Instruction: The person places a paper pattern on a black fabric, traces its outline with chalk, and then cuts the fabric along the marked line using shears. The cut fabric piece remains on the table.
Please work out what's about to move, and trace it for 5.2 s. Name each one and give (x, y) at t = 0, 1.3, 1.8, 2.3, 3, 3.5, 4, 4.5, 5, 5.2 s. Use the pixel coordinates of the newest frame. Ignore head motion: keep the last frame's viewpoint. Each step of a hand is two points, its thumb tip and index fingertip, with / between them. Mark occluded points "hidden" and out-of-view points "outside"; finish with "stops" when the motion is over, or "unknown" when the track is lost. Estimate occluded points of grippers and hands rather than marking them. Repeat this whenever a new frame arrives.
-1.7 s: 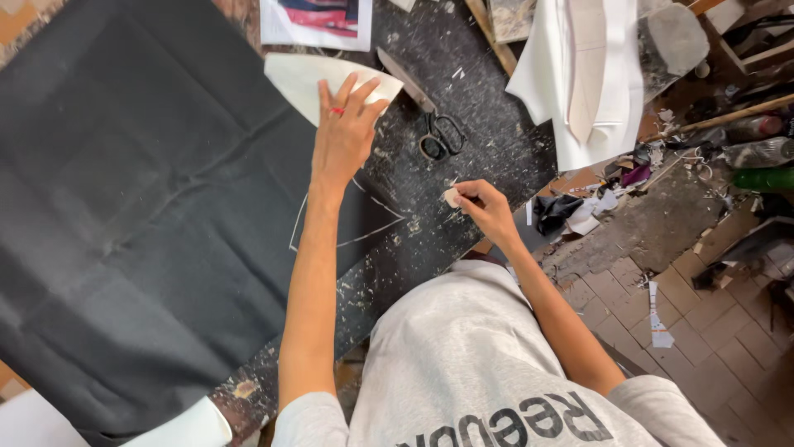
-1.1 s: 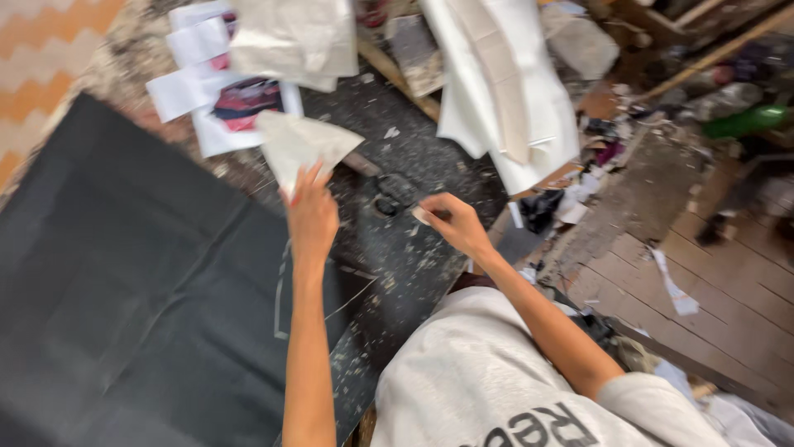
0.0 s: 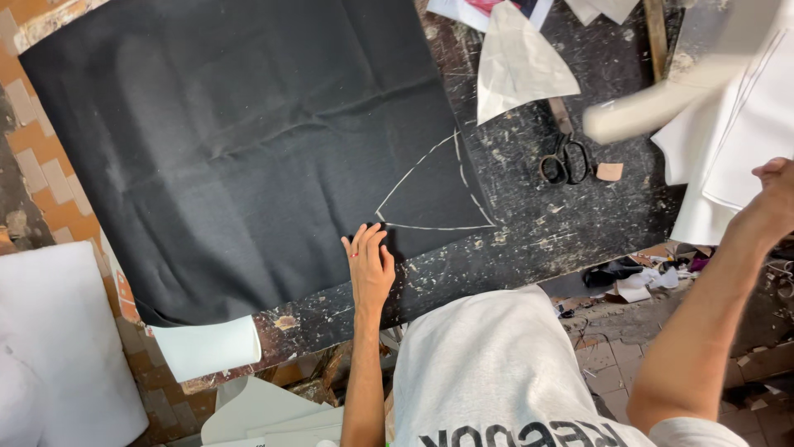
long curved cardboard pattern: (701, 81) hidden (601, 110) (408, 253) (333, 163) (331, 171) (318, 171) (318, 175) (319, 180) (315, 180)
left hand: (383, 246)/(382, 233) outside (434, 315)/(419, 290) (315, 277)/(332, 258) (298, 260)/(295, 255) (303, 267)/(296, 266) (284, 260)/(271, 257) (286, 266)/(276, 259) (298, 288)/(282, 267) (296, 283)/(283, 267)

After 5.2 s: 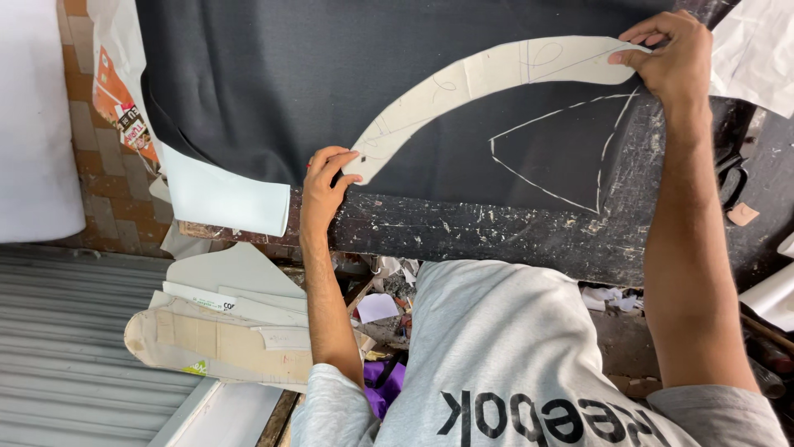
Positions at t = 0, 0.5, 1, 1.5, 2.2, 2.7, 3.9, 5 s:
long curved cardboard pattern: (465, 79) (465, 81) (476, 77) (474, 73) (499, 139) (484, 82) (477, 80) (474, 83)
left hand: (363, 179)/(358, 156) (362, 187)/(359, 168) (365, 186)/(362, 164) (365, 179)/(368, 136) (359, 165)/(362, 150) (381, 177)/(367, 157) (369, 179)/(374, 147) (368, 153)/(414, 118)
right hand: (611, 58)/(627, 36) (614, 52)/(624, 34) (616, 40)/(630, 26) (601, 74)/(628, 32) (652, 43)/(652, 36) (644, 40)/(658, 22) (646, 52)/(686, 44) (632, 58)/(649, 52)

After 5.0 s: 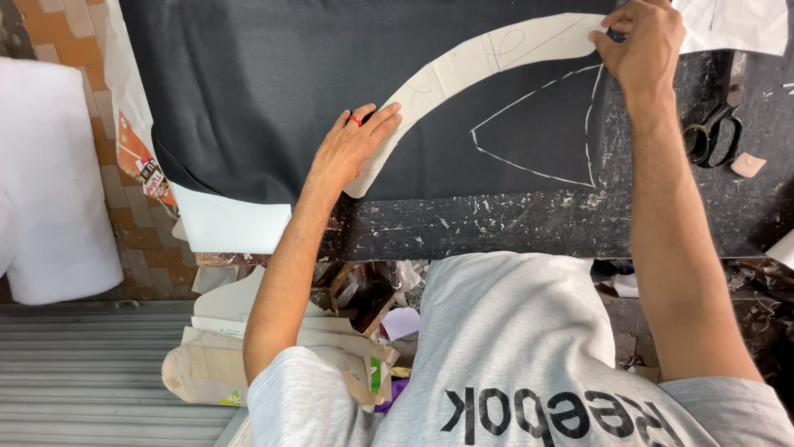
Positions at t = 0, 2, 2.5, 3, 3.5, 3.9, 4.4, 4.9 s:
long curved cardboard pattern: (444, 77) (442, 82) (440, 81) (450, 77) (467, 64) (469, 59) (462, 65) (452, 68)
left hand: (356, 160)/(394, 119) (360, 204)/(406, 133) (363, 202)/(405, 130) (369, 160)/(411, 123) (394, 105)/(443, 77) (401, 97)/(455, 72) (403, 94)/(452, 75) (404, 91)/(451, 71)

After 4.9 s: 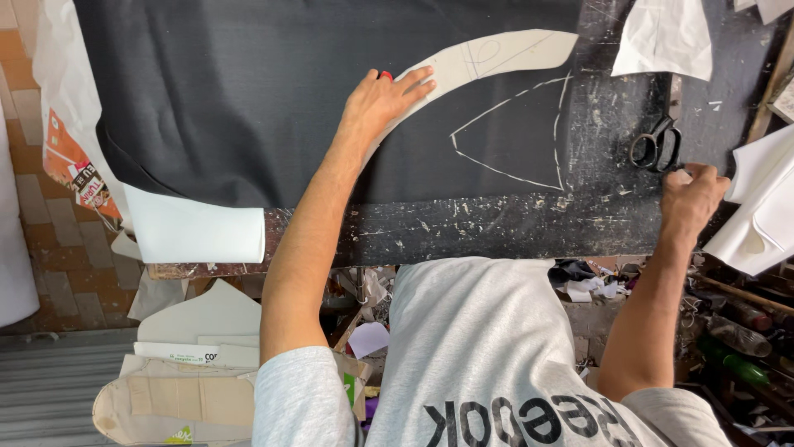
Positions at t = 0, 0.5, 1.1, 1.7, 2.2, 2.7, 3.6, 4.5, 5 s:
pale pink tailor's chalk: (681, 179) (551, 138) (442, 97) (467, 87) (547, 67) (576, 65) hidden (563, 71) (568, 61)
long curved cardboard pattern: (431, 77) (431, 74) (431, 76) (433, 77) (436, 71) (439, 71) (438, 66) (446, 60) (444, 61)
left hand: (384, 97)/(430, 79) (374, 101)/(431, 79) (383, 101)/(434, 76) (384, 98)/(436, 79) (375, 100)/(436, 78) (358, 136)/(435, 80) (435, 70)/(494, 58) (450, 67)/(513, 59) (458, 67)/(510, 60)
right hand: (672, 175)/(691, 163) (555, 137)/(553, 120) (434, 97)/(435, 78) (470, 85)/(463, 79) (545, 63)/(541, 53) (581, 63)/(578, 47) (577, 80)/(562, 59) (566, 60)/(584, 50) (571, 46)/(587, 38)

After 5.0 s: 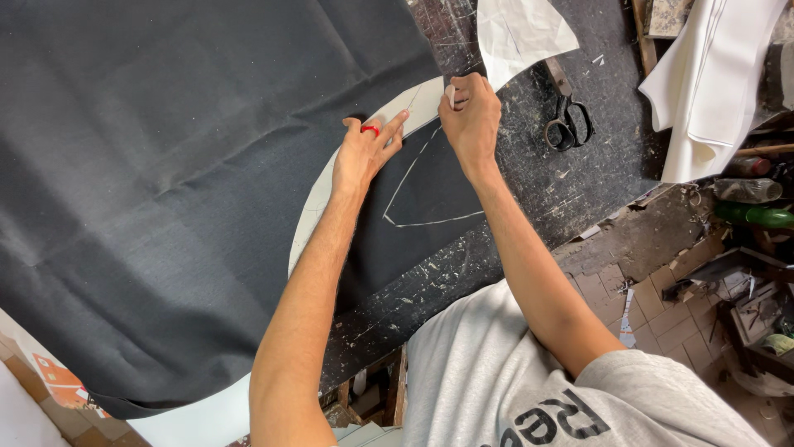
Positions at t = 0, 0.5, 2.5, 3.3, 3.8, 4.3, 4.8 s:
pale pink tailor's chalk: (450, 94) (445, 65) hidden (401, 77) (364, 120) (316, 184) (298, 242)
long curved cardboard pattern: (344, 156) (343, 159) (322, 184) (334, 182) stops
left hand: (359, 154)/(399, 125) (349, 168)/(399, 127) (351, 175)/(349, 176) (389, 180)/(353, 158) (394, 181)/(352, 158) (396, 179)/(355, 169) (398, 182)/(348, 162)
right hand: (444, 96)/(454, 83) (449, 63)/(444, 46) (417, 89)/(419, 76) (403, 73)/(393, 71) (369, 116)/(356, 116) (313, 177)/(303, 180) (289, 238)/(276, 243)

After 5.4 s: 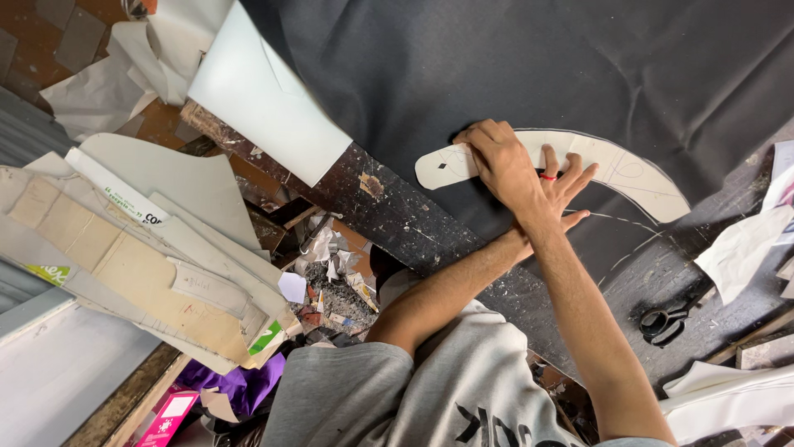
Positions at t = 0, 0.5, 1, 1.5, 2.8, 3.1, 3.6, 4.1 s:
pale pink tailor's chalk: (469, 154) (558, 180) (652, 206) (600, 190) hidden hidden hidden (510, 222)
long curved cardboard pattern: (556, 149) (546, 150) (555, 154) (552, 150) (555, 157) (558, 157) (561, 160) (575, 160)
left hand: (581, 213)/(591, 163) (583, 212)/(592, 162) (545, 185)/(595, 165) (542, 164)/(593, 166) (567, 170)/(587, 165) (588, 174)/(586, 155) (567, 167)/(588, 166) (544, 161)/(590, 170)
right hand: (467, 148)/(458, 138) (407, 191)/(391, 179) (645, 206)/(651, 196) (603, 195)/(600, 187) (466, 203)/(467, 186) (436, 211)/(439, 193) (480, 210)/(485, 192) (511, 234)/(512, 211)

